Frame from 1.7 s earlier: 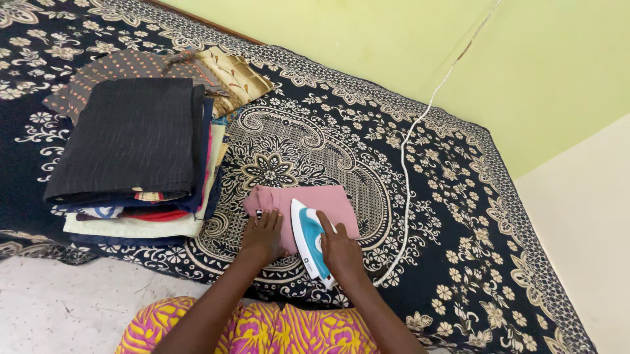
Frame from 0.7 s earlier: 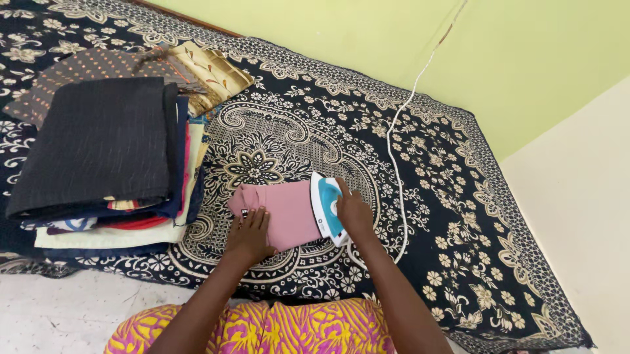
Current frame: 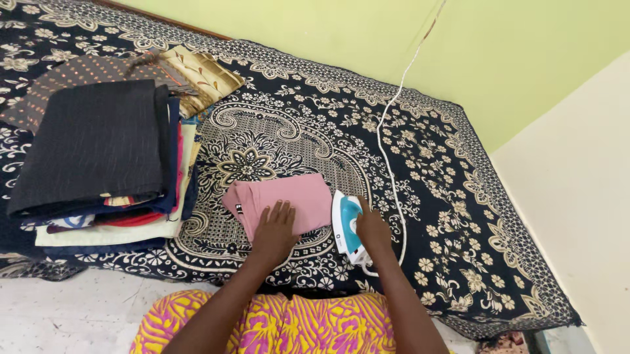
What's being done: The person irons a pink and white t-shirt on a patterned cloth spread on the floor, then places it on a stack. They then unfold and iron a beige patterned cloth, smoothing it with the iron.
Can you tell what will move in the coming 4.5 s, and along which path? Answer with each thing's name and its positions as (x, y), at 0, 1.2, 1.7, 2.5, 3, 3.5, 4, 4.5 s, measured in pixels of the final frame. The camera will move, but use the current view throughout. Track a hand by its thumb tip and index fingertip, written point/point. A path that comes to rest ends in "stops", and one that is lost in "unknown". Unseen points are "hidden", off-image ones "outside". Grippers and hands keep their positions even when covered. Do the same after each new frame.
white and teal iron: (349, 227) (386, 226) (386, 226) (386, 226) (376, 222) (303, 206) (273, 201) (292, 220)
pink and white t-shirt: (280, 206) (280, 200) (285, 146) (284, 205) (279, 206) stops
left hand: (297, 239)/(291, 208) (314, 173)/(314, 164) (267, 135)/(260, 121) (244, 221)/(221, 199) (278, 209)/(270, 183) (267, 215)/(256, 193) stops
right hand: (358, 215)/(361, 195) (294, 232)/(301, 211) (314, 167)/(311, 151) (330, 219)/(332, 193) (382, 213)/(399, 200) (314, 197)/(317, 175) (284, 190)/(281, 170) (305, 214)/(303, 192)

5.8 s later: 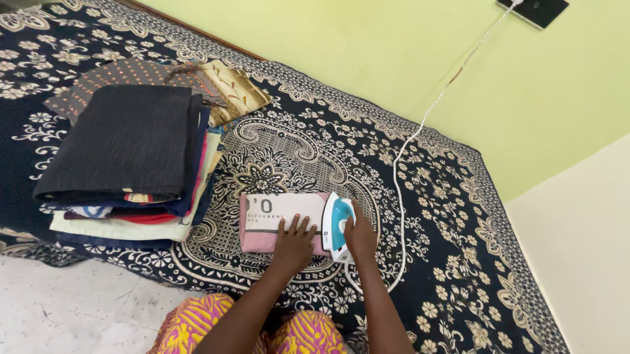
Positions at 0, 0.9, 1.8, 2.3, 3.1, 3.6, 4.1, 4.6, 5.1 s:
white and teal iron: (339, 226) (351, 250) (289, 205) (279, 243) (261, 249) (248, 239) (264, 245) (276, 216) (293, 233)
left hand: (312, 246)/(314, 226) (295, 238)/(293, 214) (270, 230)/(270, 207) (255, 211)/(250, 181) (258, 186)/(260, 176) (245, 177)/(255, 173) (238, 179)/(248, 175) (265, 226)/(263, 204) (268, 237)/(259, 208)
right hand: (349, 217)/(354, 201) (361, 243)/(364, 223) (297, 196)/(298, 177) (290, 237)/(290, 211) (268, 241)/(267, 212) (247, 221)/(254, 214) (270, 230)/(267, 204) (287, 212)/(293, 190) (304, 228)/(309, 205)

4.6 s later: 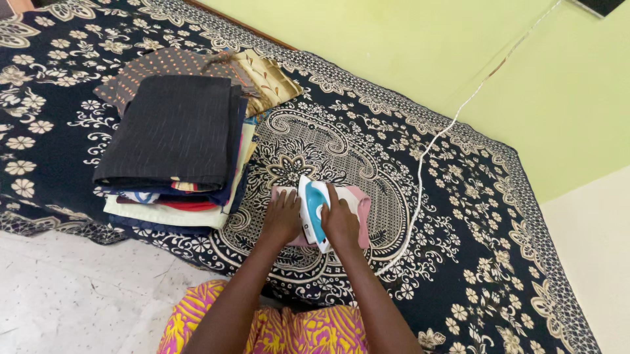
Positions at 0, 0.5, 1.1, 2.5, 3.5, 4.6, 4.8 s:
white and teal iron: (315, 211) (330, 230) (350, 210) (389, 250) (330, 234) (363, 234) (364, 211)
right hand: (324, 208)/(330, 187) (340, 225)/(346, 203) (360, 203)/(368, 185) (397, 245)/(405, 223) (339, 233)/(347, 208) (375, 231)/(382, 209) (375, 206)/(384, 189)

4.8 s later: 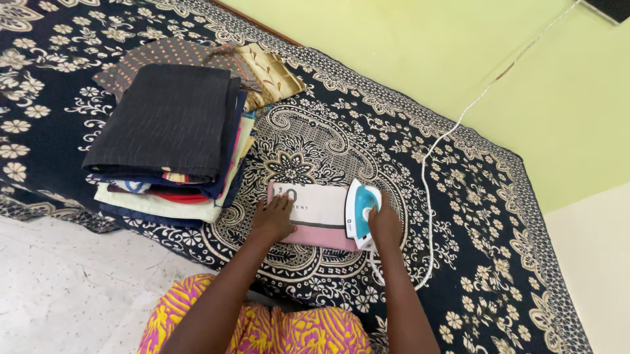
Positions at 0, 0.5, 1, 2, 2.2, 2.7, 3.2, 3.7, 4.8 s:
white and teal iron: (362, 212) (370, 233) (372, 231) (382, 259) (373, 247) (373, 243) (374, 238) (402, 236) (414, 237)
right hand: (374, 208)/(383, 190) (381, 230)/(390, 212) (384, 223)/(392, 204) (392, 255)/(398, 230) (383, 242)/(390, 220) (384, 239)/(392, 216) (384, 234)/(393, 213) (407, 224)/(426, 207) (380, 206)/(380, 209)

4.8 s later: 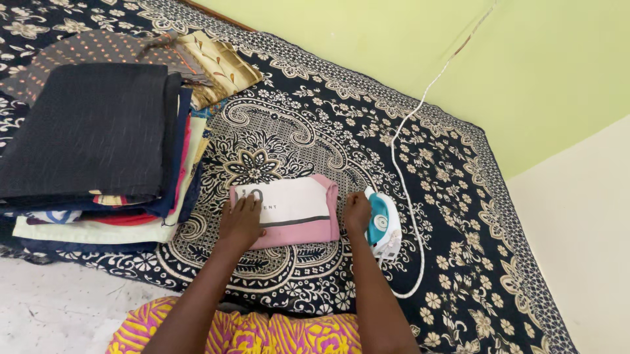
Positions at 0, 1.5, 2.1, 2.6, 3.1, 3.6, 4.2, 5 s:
right hand: (349, 195)/(350, 198) (341, 184)/(339, 191) (340, 187)/(346, 185) (337, 194)/(342, 191) (336, 201)/(340, 194) (343, 203)/(348, 197) (342, 193)/(347, 191) (337, 192)/(334, 186)

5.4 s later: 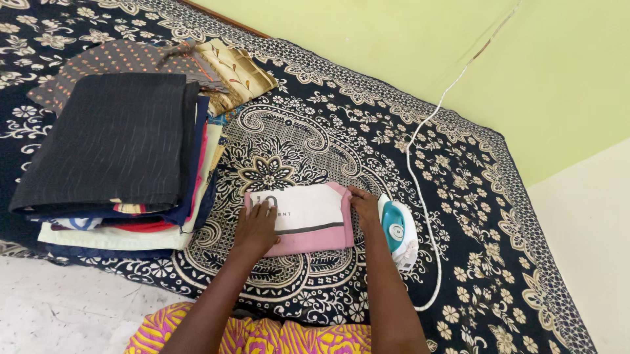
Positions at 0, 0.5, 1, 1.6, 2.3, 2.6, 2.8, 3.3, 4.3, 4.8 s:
left hand: (278, 242)/(273, 206) (276, 241)/(272, 206) (277, 240)/(272, 205) (277, 240)/(272, 206) (275, 239)/(272, 208) (271, 236)/(272, 209) (269, 240)/(269, 209) (255, 240)/(251, 209) (250, 193)/(231, 187) (268, 199)/(273, 198)
right hand: (349, 197)/(348, 187) (354, 201)/(348, 196) (360, 199)/(354, 191) (349, 207)/(341, 205) (360, 211)/(354, 210) (359, 220)/(355, 217) (350, 230)/(344, 229) (346, 200)/(345, 188) (286, 225)/(286, 208) (279, 234)/(275, 224)

